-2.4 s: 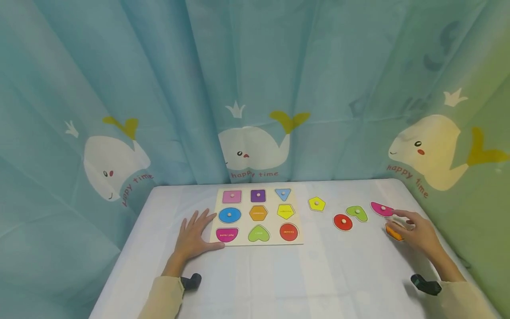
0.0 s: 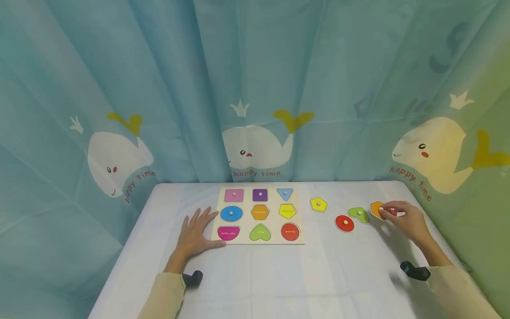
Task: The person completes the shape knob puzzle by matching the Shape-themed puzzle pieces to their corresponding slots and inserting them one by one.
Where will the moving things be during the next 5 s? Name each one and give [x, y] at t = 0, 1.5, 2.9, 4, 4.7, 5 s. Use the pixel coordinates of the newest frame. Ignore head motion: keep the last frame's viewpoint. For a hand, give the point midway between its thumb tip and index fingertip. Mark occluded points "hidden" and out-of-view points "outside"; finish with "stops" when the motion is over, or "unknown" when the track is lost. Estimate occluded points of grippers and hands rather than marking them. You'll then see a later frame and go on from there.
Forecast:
orange hexagon puzzle piece: [379, 210] [288, 197] [260, 212] stops
right hand: [381, 211] [288, 198] [259, 212] [259, 213] [280, 198] [298, 195]

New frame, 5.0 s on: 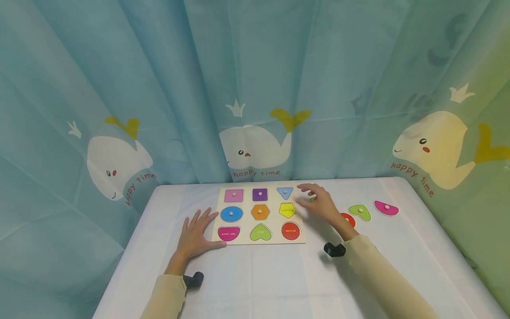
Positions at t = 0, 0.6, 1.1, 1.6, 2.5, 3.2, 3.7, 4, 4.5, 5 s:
yellow pentagon puzzle piece: [320, 202] [320, 202] [320, 202] [319, 202] [318, 201] [308, 199] [296, 203] [290, 206] [288, 209] [287, 209]
right hand: [298, 194] [320, 197] [320, 202] [320, 202] [319, 201] [308, 199] [296, 202] [290, 206] [288, 209] [287, 210]

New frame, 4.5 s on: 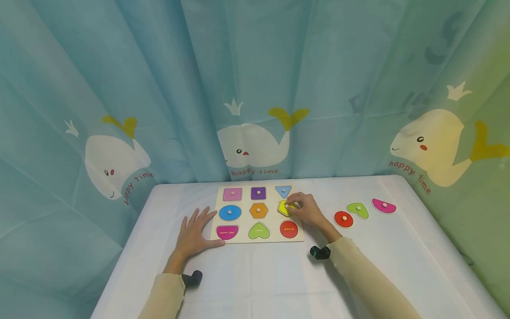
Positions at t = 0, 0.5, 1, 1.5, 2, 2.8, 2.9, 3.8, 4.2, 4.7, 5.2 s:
right hand: [286, 208] [285, 209] [285, 209] [285, 209] [285, 208] [328, 190] [337, 191] [385, 204] stops

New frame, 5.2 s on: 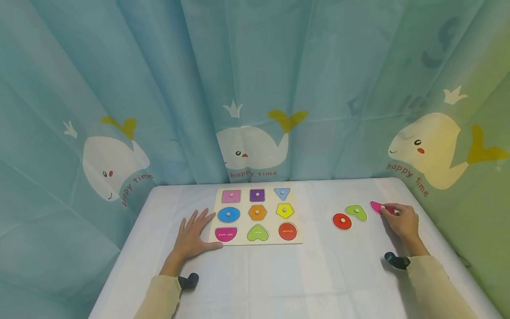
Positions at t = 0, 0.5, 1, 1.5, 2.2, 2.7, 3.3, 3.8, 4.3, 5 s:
magenta semicircle puzzle piece: [381, 208] [381, 209] [360, 195] [329, 188] [283, 195] [257, 204] [231, 221] [226, 232] stops
right hand: [385, 209] [384, 208] [362, 195] [330, 188] [284, 194] [257, 204] [231, 221] [225, 230] stops

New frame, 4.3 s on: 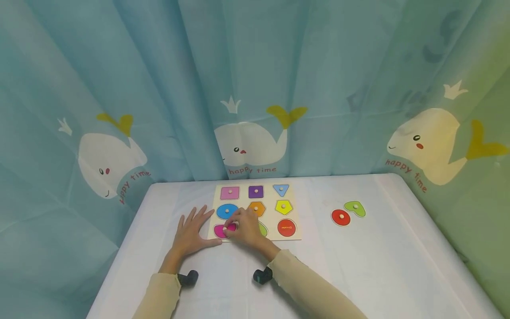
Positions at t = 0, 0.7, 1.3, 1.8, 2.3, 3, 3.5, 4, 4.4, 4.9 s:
right hand: [224, 230] [223, 230] [223, 231] [224, 230] [241, 217] [299, 198] [337, 197] [356, 200] [357, 206] [358, 208]

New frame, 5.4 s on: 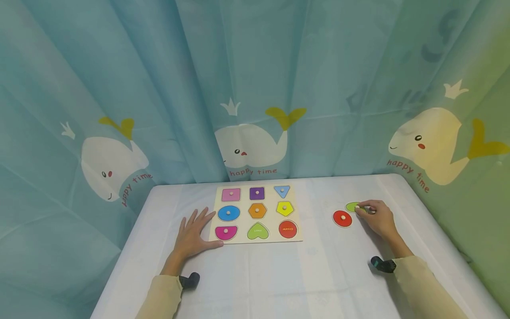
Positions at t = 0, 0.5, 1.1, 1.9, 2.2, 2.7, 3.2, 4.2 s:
green heart puzzle piece: [356, 208] [355, 204] [339, 189] [302, 186] [287, 190] [269, 206] [260, 221] [258, 231]
right hand: [359, 209] [358, 204] [340, 190] [302, 187] [287, 193] [269, 208] [259, 222] [257, 232]

